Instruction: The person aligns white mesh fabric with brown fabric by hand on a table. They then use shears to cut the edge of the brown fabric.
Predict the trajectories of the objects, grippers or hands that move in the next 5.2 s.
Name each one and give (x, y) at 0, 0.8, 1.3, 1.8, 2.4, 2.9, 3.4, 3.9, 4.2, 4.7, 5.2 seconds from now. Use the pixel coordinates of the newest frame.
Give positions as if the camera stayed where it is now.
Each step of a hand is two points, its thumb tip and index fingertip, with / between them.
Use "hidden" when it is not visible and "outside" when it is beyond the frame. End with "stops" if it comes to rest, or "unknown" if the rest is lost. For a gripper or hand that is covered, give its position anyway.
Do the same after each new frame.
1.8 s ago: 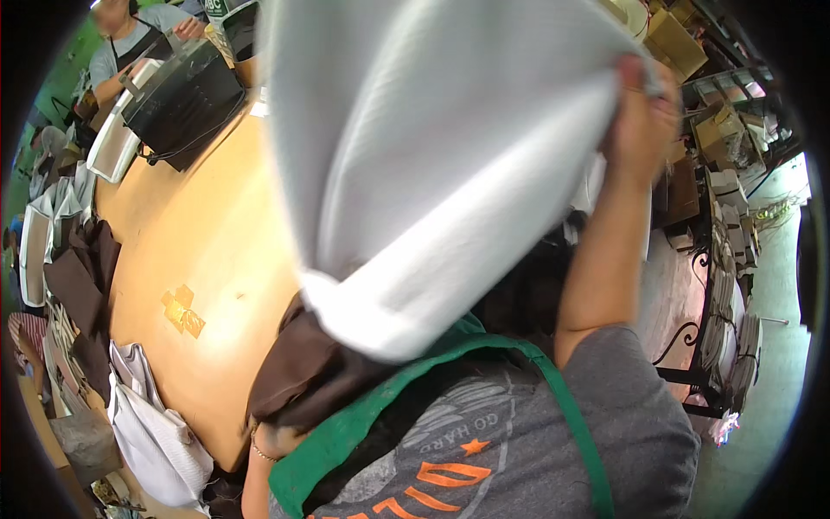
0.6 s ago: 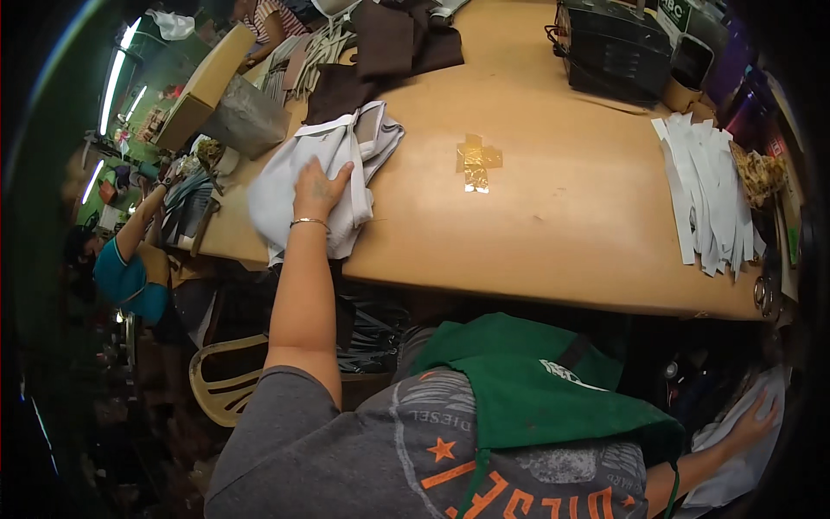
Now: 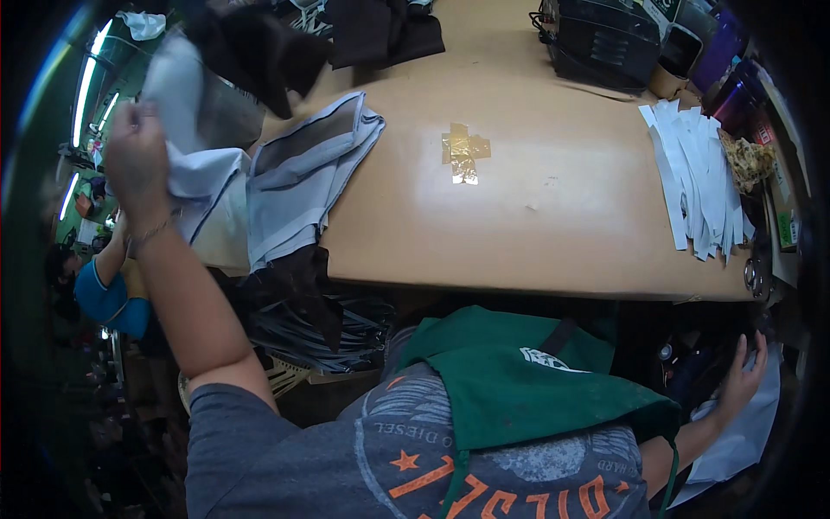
white mesh bag with brown lining: (195, 123) (500, 185) (493, 165) (493, 138) (503, 137) (499, 146) (485, 146) (522, 172) (519, 145) (524, 165) (525, 159)
left hand: (156, 104)/(150, 121) (486, 211)/(479, 175) (499, 161)/(496, 126) (526, 303)/(524, 292) (536, 255)/(514, 254) (533, 299)/(536, 292) (506, 217)/(517, 223) (506, 267)/(513, 197) (410, 188)/(481, 149) (290, 168)/(348, 140) (444, 168)/(485, 177)
right hand: (749, 340)/(761, 334) (579, 245)/(597, 206) (531, 286)/(542, 288) (541, 123)/(550, 125) (527, 223)/(529, 211) (532, 252)/(531, 240) (535, 285)/(536, 277) (485, 345)/(470, 310) (625, 213)/(617, 209) (668, 219)/(670, 213) (544, 201)/(555, 170)

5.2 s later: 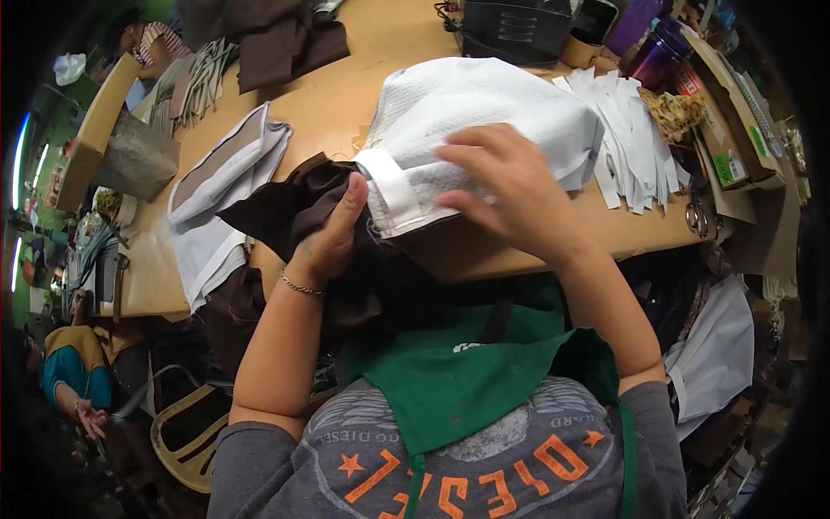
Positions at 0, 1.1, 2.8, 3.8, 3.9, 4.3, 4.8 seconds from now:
white mesh bag with brown lining: (434, 149) (435, 141) (444, 158) stops
left hand: (352, 173)/(397, 175) (385, 194)/(386, 170) (435, 222)/(436, 196) (442, 217)/(436, 192) (433, 211)/(428, 189) (426, 229)/(414, 200) (438, 223)/(423, 192)
right hand: (459, 187)/(465, 154) (450, 183)/(456, 166) (453, 216)/(458, 210) (470, 210)/(479, 206) (472, 209)/(481, 207) (466, 211)/(477, 209) (465, 214)/(477, 211)

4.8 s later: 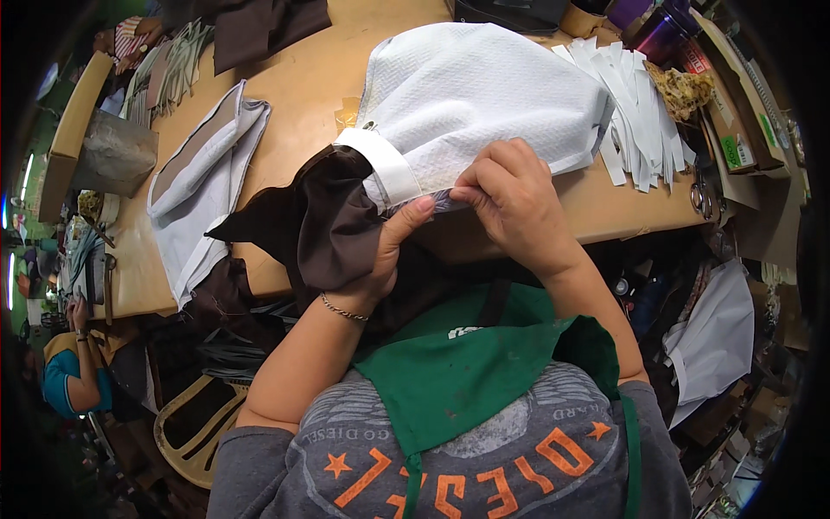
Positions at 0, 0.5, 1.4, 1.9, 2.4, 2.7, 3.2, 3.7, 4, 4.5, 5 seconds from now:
white mesh bag with brown lining: (441, 132) (440, 131) (411, 123) (430, 145) (438, 166) (444, 153) (446, 153) (441, 156) (440, 151) stops
left hand: (430, 204)/(412, 169) (421, 209)/(419, 187) (316, 122)/(308, 109) (371, 191)/(349, 185) (321, 337)/(313, 302) (416, 204)/(416, 177) (427, 185)/(408, 176) (430, 255)/(427, 193) (419, 245)/(431, 189) (432, 256)/(432, 190) (437, 259)/(431, 190)
right hand: (461, 193)/(474, 190) (461, 188)/(476, 184) (581, 113)/(582, 107) (566, 109)/(575, 104) (577, 114)/(587, 105) (583, 113)/(595, 103) (465, 249)/(455, 231) (470, 259)/(457, 235) (437, 265)/(424, 235) (448, 258)/(441, 224) (494, 233)/(492, 203)

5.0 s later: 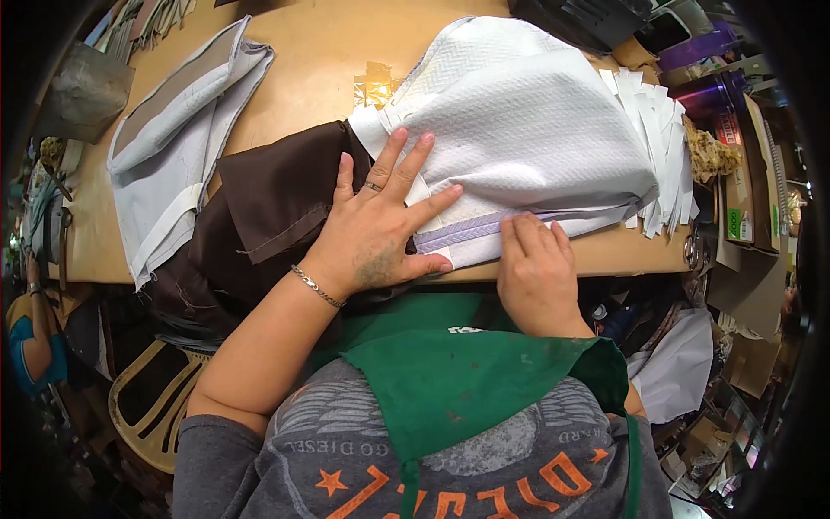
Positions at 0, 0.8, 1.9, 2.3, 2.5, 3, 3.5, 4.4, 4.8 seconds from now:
white mesh bag with brown lining: (473, 149) (478, 157) (477, 156) (484, 159) (478, 156) (481, 160) (513, 177) (488, 156) (487, 154)
left hand: (446, 272)/(452, 194) (416, 245)/(434, 194) (343, 272)/(342, 246) (371, 277)/(362, 273) (332, 261)/(337, 240) (362, 292)/(358, 299) (433, 330)/(411, 215) (498, 225)/(467, 194) (483, 227)/(460, 205)
right hand: (508, 253)/(512, 221) (535, 234)/(529, 200) (395, 289)/(412, 275) (381, 308)/(406, 291) (408, 300)/(417, 295) (402, 325)/(402, 304) (416, 364)/(416, 352) (539, 175)/(542, 170) (536, 178)/(539, 174)

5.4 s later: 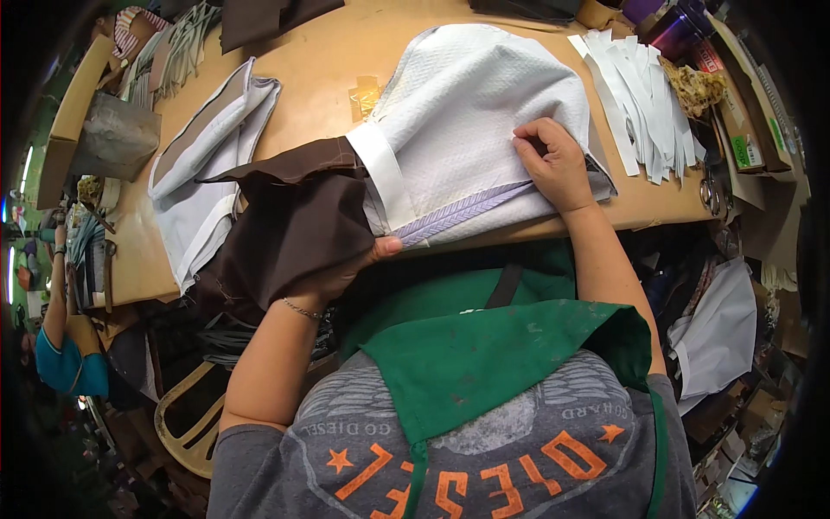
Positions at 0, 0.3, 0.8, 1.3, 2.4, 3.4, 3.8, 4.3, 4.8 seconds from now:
white mesh bag with brown lining: (441, 149) (445, 146) (449, 149) (320, 109) (454, 101) (396, 101) (398, 101) (394, 110) (401, 107)
left hand: (402, 250)/(358, 186) (398, 261)/(360, 193) (270, 150)/(282, 135) (185, 151)/(254, 137) (391, 97)/(381, 85) (383, 212)/(364, 217) (441, 252)/(407, 246) (470, 359)/(463, 355) (415, 197)/(412, 196)
right hand: (520, 141)/(521, 135) (518, 140)/(518, 135) (417, 109)/(443, 77) outside (523, 123)/(508, 113) (443, 217)/(456, 199) (415, 222)/(425, 237) (451, 243)/(445, 227) (460, 245)/(460, 222)

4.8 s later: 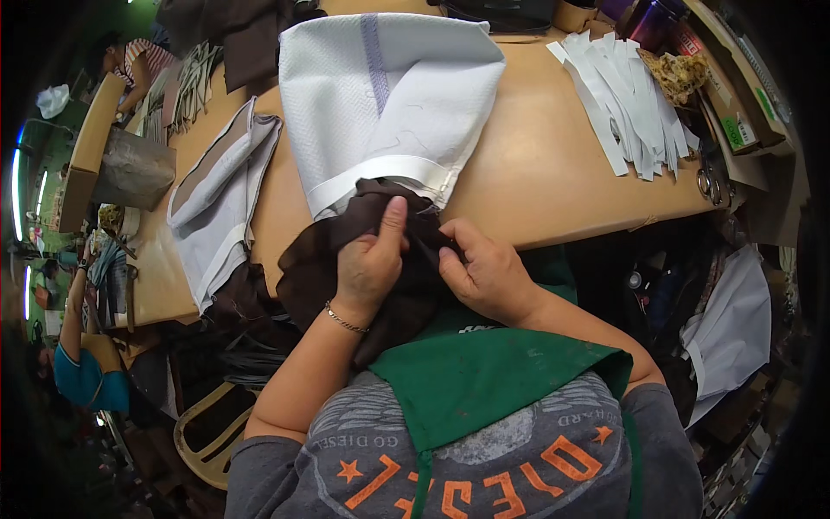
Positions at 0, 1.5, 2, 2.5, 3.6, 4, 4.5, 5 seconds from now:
white mesh bag with brown lining: (383, 136) (398, 123) (404, 149) (408, 144) (400, 140) (384, 143) (377, 135) (385, 120)
left hand: (402, 218)/(402, 217) (417, 246)/(413, 234) (431, 225)/(437, 219) (423, 234)/(408, 230) (365, 211)/(365, 183) (354, 214)/(356, 199) (340, 192)/(319, 152) (322, 209)/(327, 190)
right hand: (447, 259)/(446, 238) (451, 242)/(451, 236) (422, 277)/(416, 275) (387, 293)/(384, 289) (499, 117)/(513, 83) (340, 137)/(369, 133) (336, 121)/(364, 120) (334, 107)/(363, 102)

